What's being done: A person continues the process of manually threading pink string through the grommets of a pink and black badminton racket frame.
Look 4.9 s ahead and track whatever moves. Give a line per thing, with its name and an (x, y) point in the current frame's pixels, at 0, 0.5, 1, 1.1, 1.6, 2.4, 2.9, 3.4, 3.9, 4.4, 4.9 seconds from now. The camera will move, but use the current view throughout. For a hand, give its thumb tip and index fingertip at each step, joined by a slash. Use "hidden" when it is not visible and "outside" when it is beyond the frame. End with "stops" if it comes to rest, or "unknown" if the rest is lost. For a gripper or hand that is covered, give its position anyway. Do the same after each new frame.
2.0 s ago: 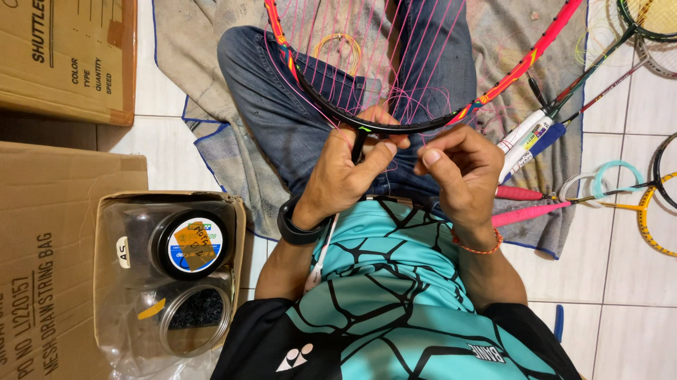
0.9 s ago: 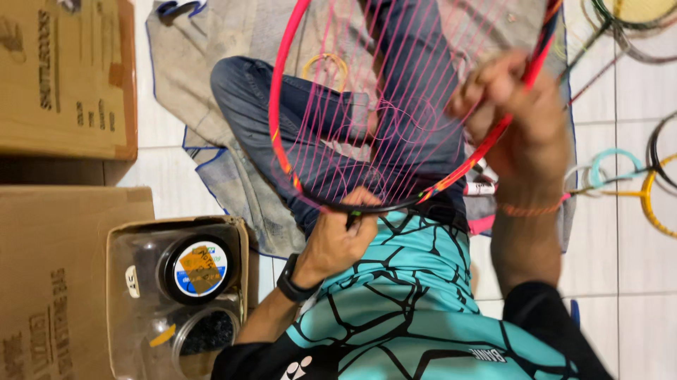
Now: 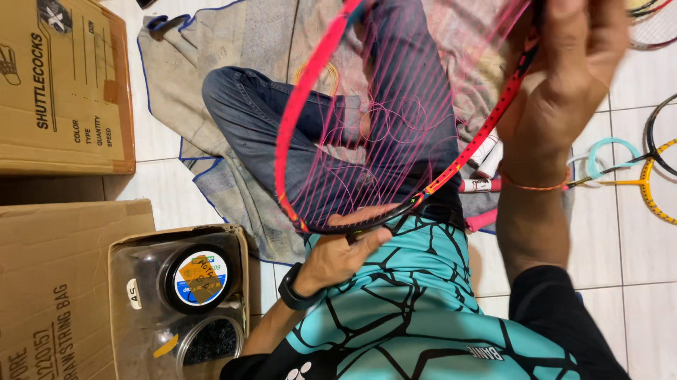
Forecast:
pink and black badminton racket: (354, 228) (341, 220) (340, 220) (340, 220) (345, 176) (348, 164) (346, 164) (356, 134) (151, 176) (198, 150) (152, 157)
pink racket string: (397, 121) (386, 119) (385, 120) (384, 119) (380, 110) (361, 112) (364, 112) (380, 93) (368, 112) (362, 115) (356, 111)
left hand: (386, 238)/(395, 212) (371, 231)/(380, 216) (372, 233)/(382, 219) (372, 232)/(385, 219) (371, 192)/(401, 176) (380, 170)/(400, 159) (378, 172)/(397, 161) (391, 153)/(416, 160) (209, 177)/(240, 145) (234, 146)/(265, 128) (205, 154)/(237, 157)
right hand: outside outside/(584, 3) outside outside (468, 40)/(516, 13) (412, 121)/(414, 120) (400, 136)/(395, 133) (450, 171)/(448, 154) (536, 75)/(535, 97) (506, 87)/(517, 108) (515, 81)/(521, 101)

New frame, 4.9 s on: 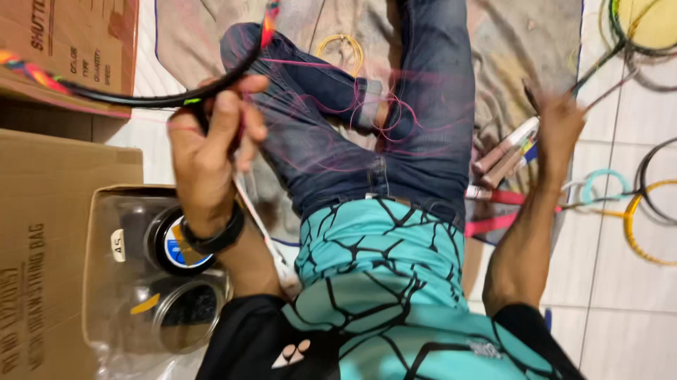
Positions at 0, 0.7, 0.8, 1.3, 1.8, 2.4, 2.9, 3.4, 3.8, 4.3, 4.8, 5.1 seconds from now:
pink and black badminton racket: (193, 98) (343, 112) (377, 127) (376, 134) (368, 117) (360, 75) (216, 97) (367, 120) (364, 114) (341, 102) (312, 92) (328, 105)
pink racket string: (381, 100) (390, 86) (399, 83) (373, 92) (390, 62) (390, 73) (363, 97) (378, 87) (386, 82) (383, 70) (395, 74) (391, 70)
left hand: (249, 107)/(277, 118) (362, 120)/(389, 124) (390, 145)/(411, 139) (382, 158)/(386, 180) (391, 129)/(405, 150) (379, 82)/(409, 89) (258, 101)/(289, 97) (377, 126)/(387, 154) (382, 122)/(404, 128) (365, 115)/(387, 120) (339, 112)/(363, 109) (343, 120)/(373, 122)
right hand: (545, 100)/(547, 120) (519, 101)/(516, 99) (476, 129)/(463, 140) (462, 129)/(466, 141) (459, 127)/(451, 120) (486, 84)/(497, 68) (544, 119)/(544, 144) (448, 138)/(445, 151) (488, 105)/(493, 102) (500, 106)/(505, 93) (504, 114)/(514, 130) (462, 122)/(471, 146)

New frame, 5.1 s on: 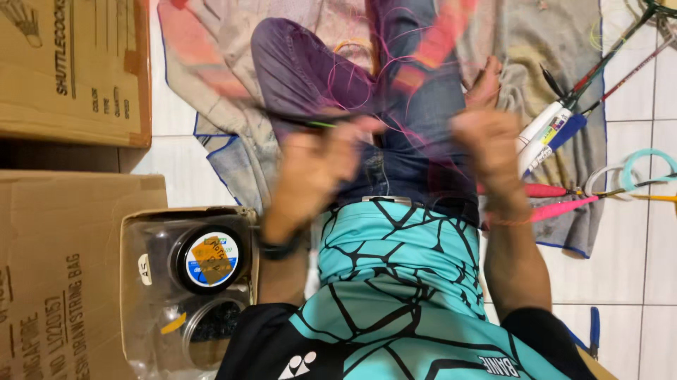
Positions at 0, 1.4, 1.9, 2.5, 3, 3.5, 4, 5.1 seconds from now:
pink and black badminton racket: (319, 120) (314, 98) (324, 106) (343, 116) (334, 147) (337, 149) (339, 150) (356, 217)
pink racket string: (386, 74) (392, 49) (388, 58) (390, 54) (383, 77) (383, 79) (385, 81) (413, 104)
left hand: (334, 135)/(368, 131) (348, 111)/(358, 98) (353, 113)/(367, 106) (375, 132)/(399, 115) (380, 156)/(393, 145) (378, 161)/(391, 153) (381, 163)/(394, 157) (386, 219)/(397, 218)
right hand: (466, 120)/(478, 145) (507, 81)/(494, 93) (522, 104)/(504, 121) (392, 167)/(410, 195) (429, 165)/(428, 155) (420, 166)/(421, 164) (421, 166)/(421, 162) (536, 80)/(520, 78)

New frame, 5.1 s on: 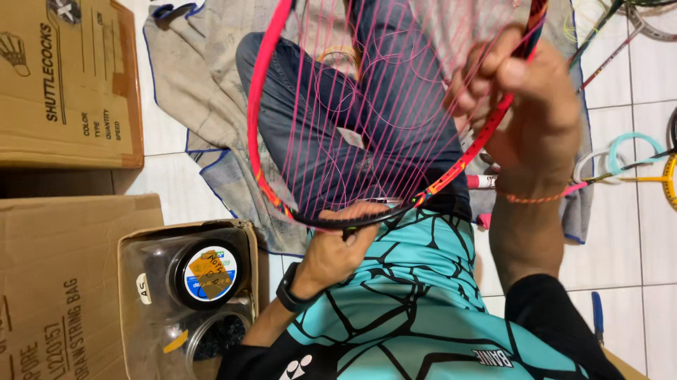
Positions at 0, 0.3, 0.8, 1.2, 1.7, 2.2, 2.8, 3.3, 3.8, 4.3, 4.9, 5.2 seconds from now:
pink and black badminton racket: (349, 224) (352, 227) (352, 227) (352, 229) (351, 229) (351, 227) (353, 228) (351, 225) (348, 227) (349, 221) (373, 174) (350, 160)
pink racket string: (391, 111) (393, 112) (392, 112) (391, 114) (390, 115) (390, 113) (386, 120) (389, 118) (391, 116) (393, 111) (389, 100) (369, 94)
left hand: (378, 224)/(389, 221) (377, 226)/(389, 225) (379, 226)/(390, 225) (379, 227)/(389, 225) (379, 228)/(389, 227) (384, 230)/(391, 230) (384, 229)/(394, 225) (382, 229)/(393, 222) (381, 230)/(389, 225) (378, 224)/(387, 217) (407, 196)/(435, 150) (382, 169)/(398, 139)
right hand: (503, 80)/(489, 78) (508, 78)/(498, 85) (517, 64)/(499, 67) (513, 68)/(501, 66) (511, 72)/(492, 73) (553, 32)/outside (591, 19)/(568, 8) unknown

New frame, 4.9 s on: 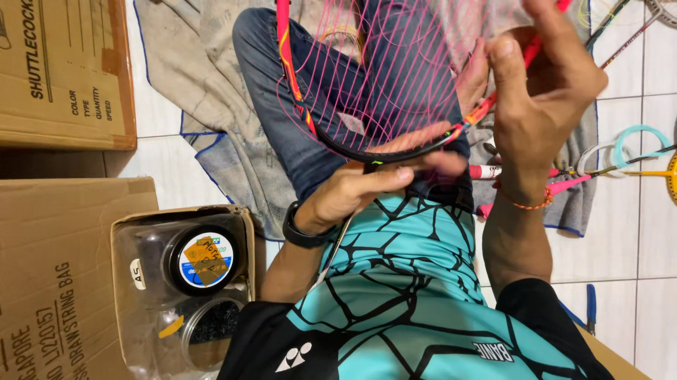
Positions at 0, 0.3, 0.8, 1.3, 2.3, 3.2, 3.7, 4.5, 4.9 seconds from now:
pink and black badminton racket: (377, 158) (352, 144) (351, 174) (351, 173) (364, 165) (340, 146) (170, 173) (331, 146) (262, 142)
pink racket string: (397, 79) (375, 73) (376, 95) (376, 95) (386, 86) (376, 76) (371, 76) (365, 66) (357, 82)
left hand: (412, 183)/(442, 135) (386, 154)/(404, 122) (384, 172)/(414, 150) (384, 172)/(411, 150) (402, 181)/(431, 162) (382, 165)/(422, 152) (231, 160)/(258, 133) (370, 149)/(404, 141) (306, 146)/(339, 134)
right hand: (505, 42)/(532, 4) (463, 145)/(493, 149) (441, 107)/(444, 104) (434, 106)/(436, 108) (457, 145)/(456, 134) (608, 233)/(606, 206) (546, 60)/(546, 82) (460, 110)/(443, 137) (517, 54)/(519, 50)

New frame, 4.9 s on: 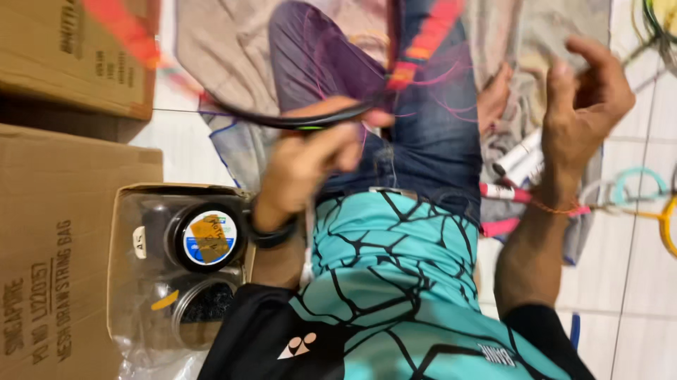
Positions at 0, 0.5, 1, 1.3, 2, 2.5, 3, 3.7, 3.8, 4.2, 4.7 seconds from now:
pink and black badminton racket: (310, 123) (280, 113) (280, 119) (232, 118) (316, 119) (292, 110) (288, 104) (366, 114) (272, 107) (362, 109) (300, 86)
pink racket string: (413, 79) (415, 91) (415, 99) (428, 79) (417, 100) (397, 79) (401, 102) (396, 67) (419, 72) (381, 56) (400, 76)
left hand: (352, 133)/(384, 126) (323, 128)/(354, 119) (330, 130)/(343, 138) (297, 127)/(313, 138) (361, 124)/(387, 124) (328, 116)/(355, 111) (331, 110)/(354, 106) (389, 117)/(414, 117) (329, 109)/(350, 104) (388, 113)/(415, 110) (345, 104)/(368, 72)
right hand: (549, 82)/(552, 78) (556, 97)/(567, 114) (539, 91)/(544, 97) (541, 104)/(537, 129) (550, 99)/(535, 105) (555, 96)/(554, 93) (541, 104)/(551, 118) (476, 102)/(477, 125) (496, 96)/(511, 129) (511, 83)/(500, 79) (446, 118)/(454, 138)

